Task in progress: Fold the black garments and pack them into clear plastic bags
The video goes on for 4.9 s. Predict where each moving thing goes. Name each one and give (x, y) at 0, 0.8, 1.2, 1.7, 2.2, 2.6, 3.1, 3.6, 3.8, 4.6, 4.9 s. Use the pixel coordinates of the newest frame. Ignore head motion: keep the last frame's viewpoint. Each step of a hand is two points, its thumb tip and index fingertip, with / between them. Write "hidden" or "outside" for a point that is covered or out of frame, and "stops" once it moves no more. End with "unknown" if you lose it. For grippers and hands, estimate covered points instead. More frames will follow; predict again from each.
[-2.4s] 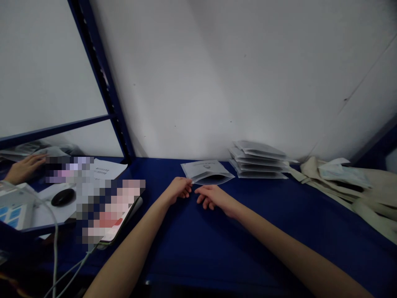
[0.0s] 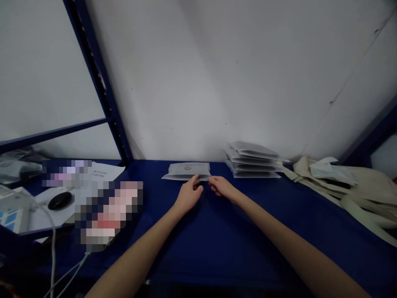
frosted plastic bag: (188, 171) (158, 167) (153, 165) stops
frosted plastic bag: (254, 149) (254, 149) (254, 149) (254, 149) (247, 149) (217, 159) (200, 164) (200, 165) (200, 165) (199, 166) (206, 163)
left hand: (200, 186)/(200, 174) (174, 178)/(166, 179) (167, 176)/(157, 173) (178, 180)/(167, 172) (182, 182)/(177, 181) (183, 182)/(178, 182) (193, 187)/(190, 182) (218, 177)/(217, 173) (222, 175)/(221, 174) (218, 176)/(219, 174) (205, 171)/(207, 168)
right hand: (207, 178)/(209, 184) (207, 181)/(206, 185) (225, 166)/(223, 169) (278, 165)/(283, 154) (273, 160)/(273, 155) (235, 163)/(231, 159) (222, 174)/(219, 172) (224, 173)/(222, 173) (226, 174)/(222, 174) (225, 175)/(220, 173) (230, 170)/(227, 170)

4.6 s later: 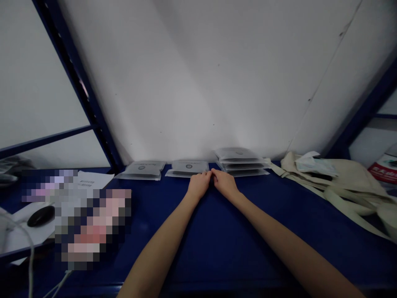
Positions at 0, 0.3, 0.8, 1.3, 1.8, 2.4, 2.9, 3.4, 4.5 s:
frosted plastic bag: (189, 168) (195, 165) (197, 164) (198, 167) (198, 167) (199, 166) (199, 165) (198, 165) (200, 169)
black garment: hidden hidden hidden hidden (198, 174) (195, 172) (193, 172) (198, 175) (215, 198)
left hand: (208, 177)/(209, 175) (195, 173)/(197, 169) (175, 169)/(176, 167) (184, 175)/(181, 171) (185, 173)/(184, 174) (185, 170)/(184, 170) (184, 170)/(184, 171) (183, 170)/(183, 172) (234, 201)/(218, 196)
right hand: (215, 175)/(210, 174) (219, 170)/(216, 170) (221, 169)/(219, 168) (223, 173)/(223, 173) (210, 178)/(210, 178) (196, 182)/(196, 177) (193, 178)/(192, 175) (213, 182)/(205, 180) (225, 185)/(220, 187)

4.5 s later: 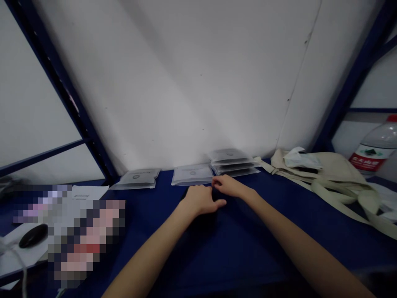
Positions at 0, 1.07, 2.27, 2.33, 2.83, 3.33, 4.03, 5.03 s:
black garment: (208, 199) (183, 206) (199, 197) (199, 197) (196, 191) (195, 223) (198, 228) (198, 228)
left hand: (224, 201)/(210, 197) (155, 190)/(155, 188) (169, 188)/(172, 185) (170, 188)/(172, 186) (166, 177)/(166, 176) (156, 259)/(161, 251) (156, 263)/(158, 233) (178, 200)/(168, 190)
right hand: (217, 186)/(212, 188) (198, 198)/(196, 200) (237, 178)/(225, 174) (232, 177)/(221, 172) (207, 177)/(207, 175) unknown

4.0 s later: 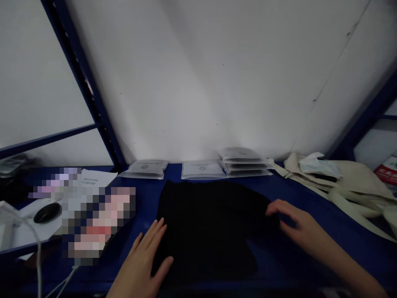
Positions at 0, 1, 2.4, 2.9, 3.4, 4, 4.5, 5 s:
black garment: (208, 225) (206, 225) hidden (208, 231) (210, 228) (205, 198) (208, 198) (211, 200)
left hand: (165, 253)/(168, 225) (187, 194)/(177, 183) unknown
right hand: (271, 217)/(266, 218) (228, 195)/(231, 184) unknown

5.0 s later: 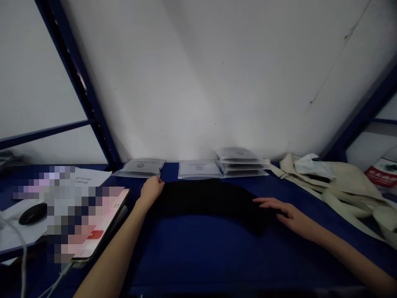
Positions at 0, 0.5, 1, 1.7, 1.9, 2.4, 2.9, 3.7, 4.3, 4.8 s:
black garment: (208, 199) (206, 196) (204, 198) (188, 196) (188, 195) (185, 197) (186, 197) (188, 193) (193, 197) (196, 201)
left hand: (162, 184)/(161, 185) (162, 184)/(161, 184) (162, 183)/(161, 185) (165, 183)/(162, 185) (165, 183)/(162, 183) (166, 193)/(158, 196) (164, 198)/(159, 199) (163, 181)/(161, 174) (208, 206)/(211, 204) (227, 239)/(228, 226)
right hand: (268, 214)/(259, 210) (258, 200)/(262, 205) (261, 201)/(268, 206) (203, 182)/(202, 188) (183, 212)/(185, 203) (192, 209)/(183, 194) (194, 215)/(186, 201) (211, 196)/(205, 197) (212, 185)/(203, 182) (206, 189)/(204, 183)

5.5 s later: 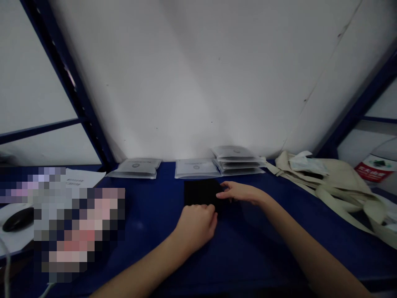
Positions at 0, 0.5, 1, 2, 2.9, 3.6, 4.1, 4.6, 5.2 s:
frosted plastic bag: (197, 168) (197, 168) (197, 168) (197, 168) (196, 164) (194, 164) (190, 163) (188, 165) (187, 173)
black garment: (203, 195) (202, 195) (201, 185) (198, 185) (194, 181) (191, 178) (189, 180) (188, 184) (202, 189)
left hand: (213, 213)/(210, 218) (187, 191)/(185, 192) (187, 182)/(188, 180) (190, 185)/(186, 174) (185, 188)/(187, 179) (184, 190)/(186, 178) (180, 184)/(184, 172) (181, 189)/(185, 174) (189, 183)/(190, 181)
right hand: (215, 195)/(216, 190) (215, 193)/(225, 196) (213, 181)/(213, 178) (193, 187)/(193, 177) (198, 172)/(198, 168) (195, 167)/(196, 167) (188, 171)/(186, 171) (185, 176)/(184, 174) (195, 208)/(188, 191)

